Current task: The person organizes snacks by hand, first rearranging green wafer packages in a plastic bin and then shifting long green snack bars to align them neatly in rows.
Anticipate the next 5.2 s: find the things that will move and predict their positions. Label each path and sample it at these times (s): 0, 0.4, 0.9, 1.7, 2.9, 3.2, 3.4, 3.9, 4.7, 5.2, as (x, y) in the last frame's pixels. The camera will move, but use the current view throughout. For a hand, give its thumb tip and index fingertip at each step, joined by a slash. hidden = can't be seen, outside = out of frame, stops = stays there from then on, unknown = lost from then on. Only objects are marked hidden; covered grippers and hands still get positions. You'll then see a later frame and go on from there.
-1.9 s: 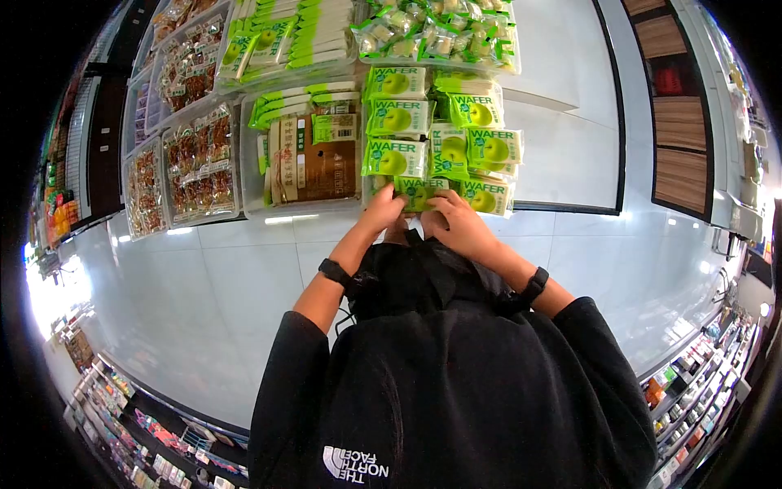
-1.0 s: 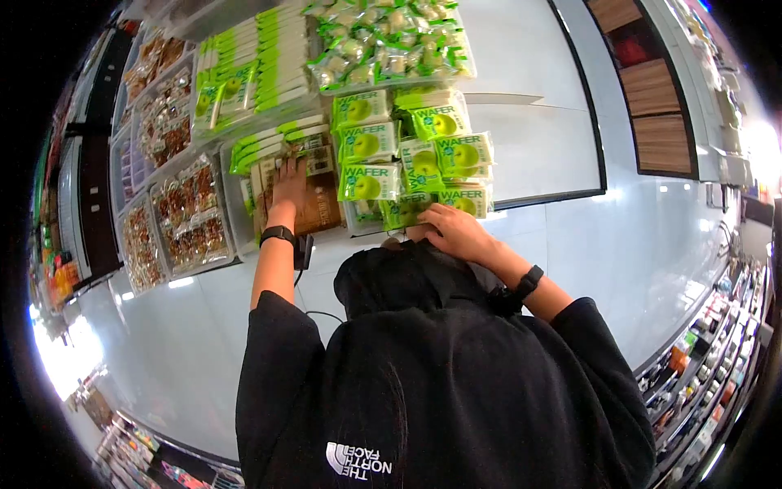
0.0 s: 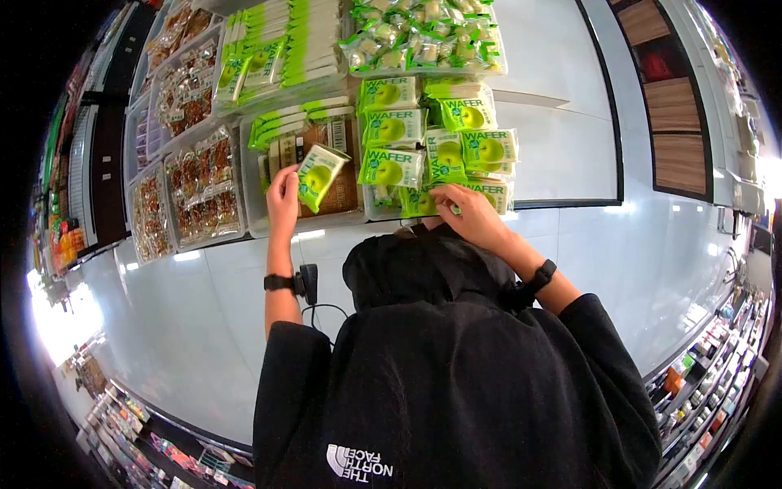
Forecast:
green apple wafer packet: (319, 176) (414, 210) (419, 201) (402, 204) stops
green apple wafer packet: hidden hidden hidden (264, 209) (271, 188) (265, 193) (253, 195) (328, 156) (327, 133) (330, 132)
left hand: (295, 172)/(300, 166) (404, 206)/(401, 192) (400, 203)/(385, 198) (282, 196)/(278, 193) (279, 201)/(276, 200) (274, 208)/(271, 205) (263, 207)/(258, 197) (315, 169)/(320, 154) (274, 151)/(271, 139) (275, 143)/(268, 136)
right hand: (441, 203)/(435, 189) (434, 205)/(442, 181) (446, 201)/(453, 190) (424, 211)/(427, 203) (368, 216)/(367, 209) (350, 216)/(351, 210) (333, 218)/(332, 212) (327, 198)/(333, 186) (330, 124)/(331, 129) (334, 116)/(336, 128)

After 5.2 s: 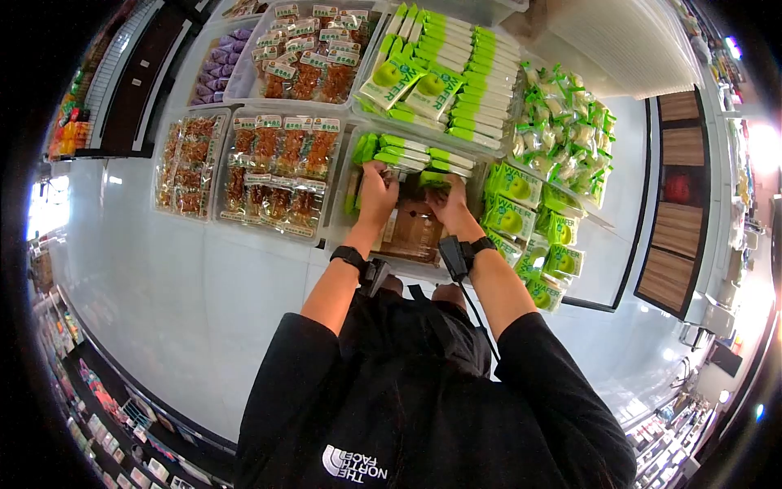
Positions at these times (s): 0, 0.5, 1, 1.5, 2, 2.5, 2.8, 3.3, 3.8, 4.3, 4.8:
green apple wafer packet: (435, 181) (433, 179) (431, 193) (419, 222) (373, 241) (350, 231) (349, 227) (356, 200) (347, 222) (337, 234) (337, 229)
green apple wafer packet: (503, 249) (503, 249) (503, 249) (503, 249) (503, 249) (503, 249) (503, 249) (503, 249) (480, 250) (361, 235) (353, 234)
left hand: (395, 174)/(386, 160) (402, 212)/(387, 191) (411, 193)/(401, 174) (403, 243)/(400, 212) (364, 258)/(349, 232) (343, 240)/(331, 226) (349, 233)/(335, 215) (354, 224)/(357, 214) (341, 224)/(349, 209) (332, 246)/(330, 234) (348, 250)/(337, 238)
right hand: (448, 171)/(440, 179) (442, 174)/(437, 176) (439, 185)/(436, 188) (417, 216)/(421, 216) (370, 220)/(373, 216) (350, 239)/(353, 214) (406, 249)/(400, 236) (514, 276)/(530, 254) (493, 267)/(504, 236) (376, 244)/(370, 217) (353, 247)/(351, 215)

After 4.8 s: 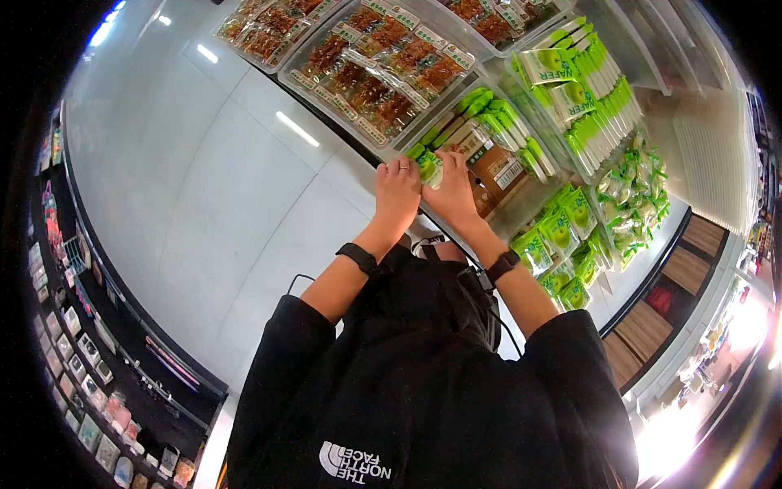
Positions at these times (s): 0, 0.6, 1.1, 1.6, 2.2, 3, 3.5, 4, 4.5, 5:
green apple wafer packet: (429, 166) (436, 178) (443, 182) (443, 155) (418, 158) (430, 150) (420, 153) (428, 149) hidden hidden
left hand: (414, 178)/(410, 161) (419, 166)/(420, 150) (410, 161)/(421, 142) (411, 160)/(421, 142) (401, 165)/(409, 150) (422, 160)/(422, 150) (415, 160)/(414, 159) (421, 158)/(420, 159) (521, 162)/(542, 161) (526, 168)/(547, 160)
right hand: (422, 178)/(437, 148) (442, 199)/(455, 165) (443, 199)/(472, 174) (421, 171)/(454, 146) (412, 170)/(433, 144) (428, 151)/(435, 144) (418, 154)/(428, 150) (424, 150)/(437, 142) (533, 205)/(535, 199) (542, 328)/(541, 325)

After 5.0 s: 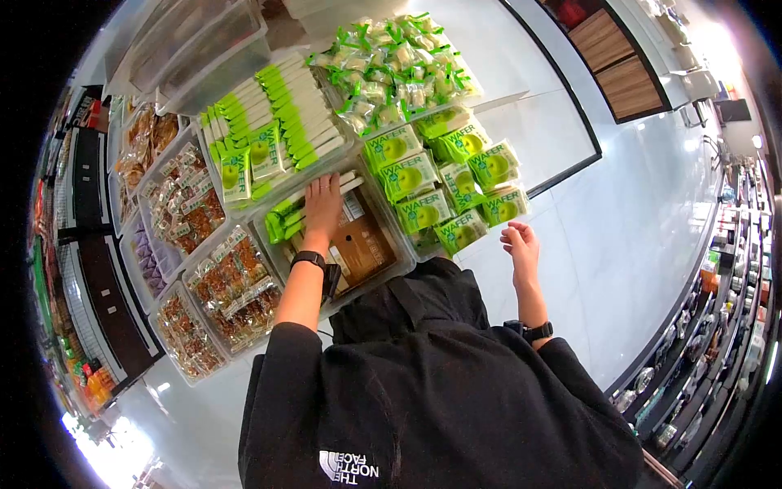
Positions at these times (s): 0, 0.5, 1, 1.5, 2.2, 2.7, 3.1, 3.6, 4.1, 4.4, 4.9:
green apple wafer packet: (462, 231) (462, 231) (462, 231) (461, 233) (459, 230) (448, 245) (341, 209) (337, 193) stops
left hand: (341, 193)/(337, 169) (340, 191)/(340, 167) (332, 194)/(333, 168) (334, 191)/(338, 171) (330, 197)/(327, 174) (334, 229)/(334, 221) (328, 223)/(318, 209) (323, 223)/(315, 198) (290, 214)/(289, 202) (283, 209)/(281, 202) (315, 234)/(313, 218)
right hand: (510, 223)/(508, 220) (490, 208)/(488, 205) (499, 214)/(497, 211) (477, 228)/(491, 217) (453, 235)/(484, 218) (456, 246)/(466, 227) (359, 211)/(356, 189) (360, 205)/(355, 196) (350, 192)/(337, 182) (350, 191)/(337, 180) (346, 191)/(329, 183)

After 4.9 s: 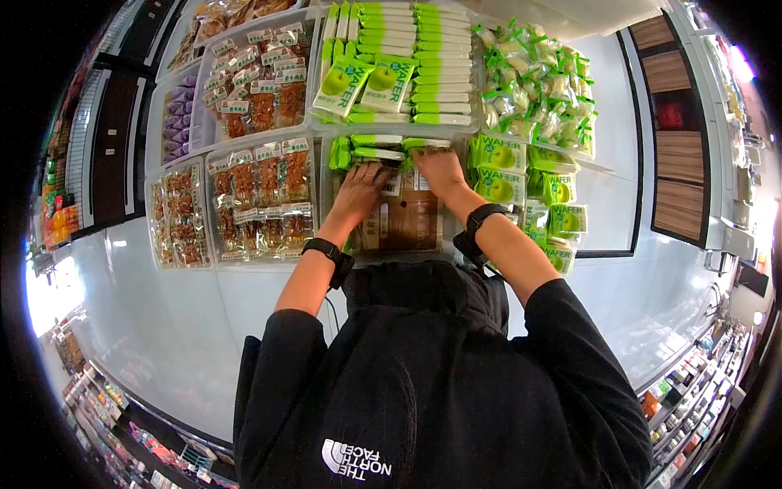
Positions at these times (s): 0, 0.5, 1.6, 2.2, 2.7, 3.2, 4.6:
bunch of green wafer packets: (376, 153) (376, 151) (384, 154) (395, 190) (428, 182) stops
left hand: (378, 188)/(386, 171) (374, 183)/(384, 167) (374, 154)/(382, 135) (391, 207)/(398, 173) (418, 193)/(435, 164) (420, 168)/(395, 147) (405, 184)/(395, 173)
right hand: (431, 164)/(418, 147) (437, 164)/(428, 145) (439, 162)/(433, 136) (444, 162)/(438, 132) (432, 197)/(438, 187) (422, 190)/(419, 190) (430, 174)/(418, 173)

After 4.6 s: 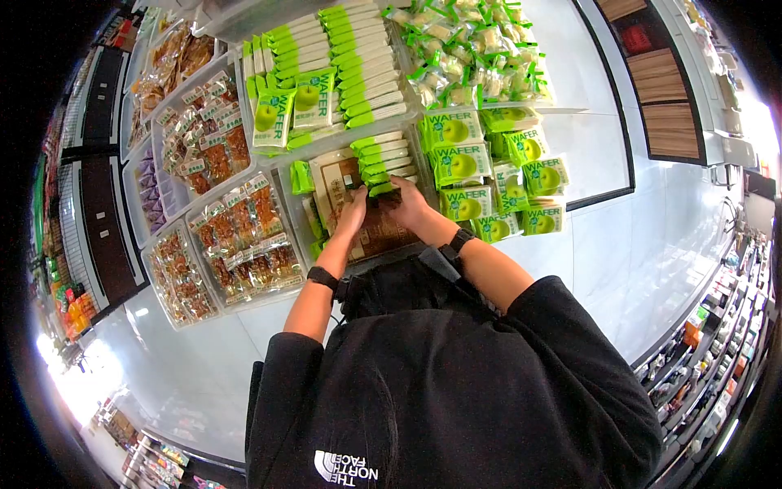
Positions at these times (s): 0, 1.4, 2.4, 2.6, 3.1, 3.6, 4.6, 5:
stack of green apple wafer packets: (545, 176) (545, 176) (545, 176) (544, 175) (550, 174) (567, 194) (385, 225) (387, 203)
left hand: (369, 187)/(359, 179) (358, 174)/(342, 178) (402, 205)/(398, 187) (408, 201)/(400, 186) (409, 203)/(395, 186) (391, 202)/(397, 187) (356, 212)/(366, 205) (381, 201)/(380, 201)
right hand: (386, 171)/(375, 174) (395, 182)/(388, 183) (593, 178)/(589, 178) (559, 169)/(562, 175) (559, 165)/(561, 171) (578, 187)/(566, 168) (404, 222)/(395, 200) (408, 205)/(396, 192)

